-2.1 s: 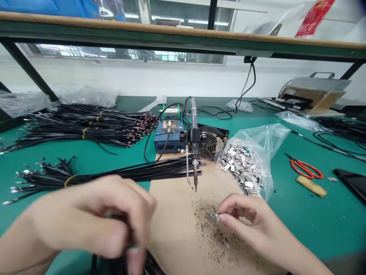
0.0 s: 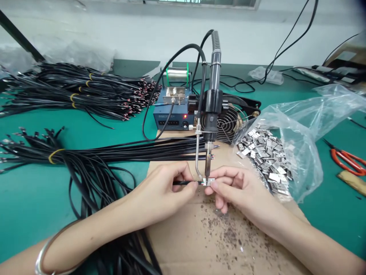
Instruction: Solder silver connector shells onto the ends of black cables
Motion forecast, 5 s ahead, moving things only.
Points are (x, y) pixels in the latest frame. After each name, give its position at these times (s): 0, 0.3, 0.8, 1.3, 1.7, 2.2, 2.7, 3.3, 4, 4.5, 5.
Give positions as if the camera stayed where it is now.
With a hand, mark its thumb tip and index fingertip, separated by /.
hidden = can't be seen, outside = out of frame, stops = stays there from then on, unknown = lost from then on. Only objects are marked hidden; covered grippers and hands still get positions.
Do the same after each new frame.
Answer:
left hand: (195, 183)/(187, 191) (195, 183)/(187, 191) (197, 184)/(189, 192) (195, 185)/(188, 192) (197, 182)/(189, 190) (196, 184)/(188, 191) (195, 185)/(190, 194) (198, 184)/(195, 195) stops
right hand: (204, 186)/(206, 180) (206, 186)/(206, 179) (210, 186)/(208, 180) (206, 185)/(204, 179) (207, 185)/(206, 181) (209, 186)/(207, 183) (206, 190)/(205, 183) (207, 188)/(206, 185) (207, 194)/(207, 185) (207, 190)/(207, 187) (207, 189)/(208, 188)

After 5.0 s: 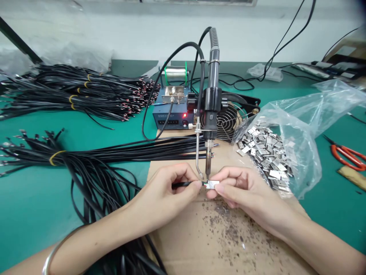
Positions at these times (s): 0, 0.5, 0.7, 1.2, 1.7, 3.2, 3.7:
left hand: (199, 181)/(195, 194) (200, 181)/(196, 194) (200, 181)/(196, 194) (198, 181)/(196, 193) (198, 180)/(195, 193) (200, 182)/(196, 194) (200, 189)/(196, 199)
right hand: (208, 187)/(209, 186) (209, 185)/(209, 186) (209, 185)/(209, 186) (206, 189)/(209, 184) (207, 188)/(209, 186) (208, 189)/(208, 189) (207, 197)/(208, 195)

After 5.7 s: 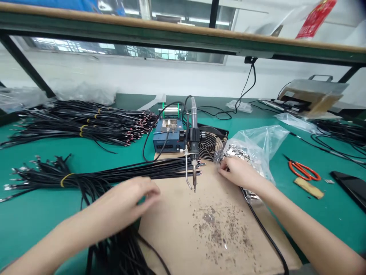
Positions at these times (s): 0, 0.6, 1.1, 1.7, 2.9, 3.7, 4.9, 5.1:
black flat cable: hidden (146, 165) (138, 160) (190, 235) (175, 192) stops
silver connector shell: (221, 167) (228, 178) (244, 192) (214, 225) (198, 193) stops
left hand: (153, 184)/(152, 187) (144, 172)/(134, 177) (129, 158)/(119, 173) (189, 231)/(184, 250) (187, 191)/(185, 198) (189, 195)/(187, 201) stops
right hand: (220, 168)/(224, 171) (229, 179)/(226, 182) (245, 195)/(237, 192) (210, 224)/(208, 230) (192, 196)/(197, 191) (195, 192)/(196, 191) stops

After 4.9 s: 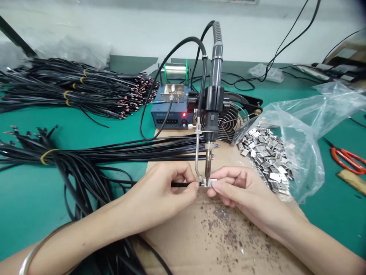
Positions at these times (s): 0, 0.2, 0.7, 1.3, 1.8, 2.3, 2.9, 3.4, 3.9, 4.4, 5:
right hand: (208, 185)/(209, 181) (205, 186)/(206, 181) (208, 186)/(207, 183) (205, 188)/(206, 183) (207, 189)/(208, 188) (205, 191)/(207, 188) (207, 188)/(208, 189) (207, 189)/(209, 189) (207, 188)/(210, 188) (204, 192)/(210, 191) (205, 190)/(207, 190)

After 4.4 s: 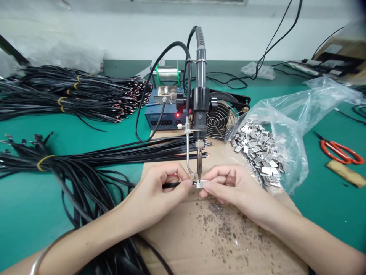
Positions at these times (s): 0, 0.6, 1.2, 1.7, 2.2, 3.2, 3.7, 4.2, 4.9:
black flat cable: (171, 185) (171, 185) (173, 187) (172, 186) (173, 185) (173, 193) hidden hidden hidden
left hand: (192, 180)/(190, 192) (193, 182)/(189, 193) (192, 184)/(189, 194) (192, 182)/(188, 193) (190, 181)/(188, 193) (194, 189)/(187, 200) unknown
right hand: (197, 189)/(202, 187) (197, 186)/(200, 187) (197, 190)/(198, 187) (198, 188)/(199, 185) (198, 190)/(199, 189) (197, 194)/(203, 192) (246, 149)/(238, 150) (234, 147)/(238, 147) (237, 152)/(230, 148)

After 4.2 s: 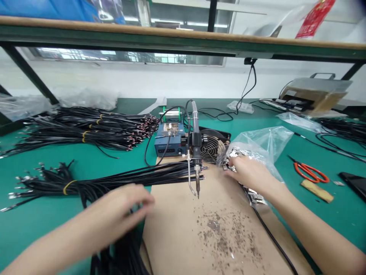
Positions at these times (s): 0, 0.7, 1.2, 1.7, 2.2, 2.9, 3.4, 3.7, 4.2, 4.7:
black flat cable: hidden (137, 169) (151, 185) (184, 224) (190, 241) (177, 239) (176, 237) (172, 234) (179, 201) (180, 199)
silver connector shell: hidden (225, 173) (227, 174) (229, 225) (199, 255) (198, 256) (197, 247) (216, 239) (207, 203) (202, 196)
left hand: (148, 192)/(149, 196) (138, 166)/(122, 176) unknown
right hand: (228, 170)/(231, 170) (230, 174)/(225, 171) (232, 175)/(227, 178) (224, 224)/(222, 227) (189, 242)/(197, 247) (190, 246)/(193, 248) (194, 231)/(203, 251) (212, 222)/(219, 234) (204, 208)/(206, 202) (197, 200)/(200, 195)

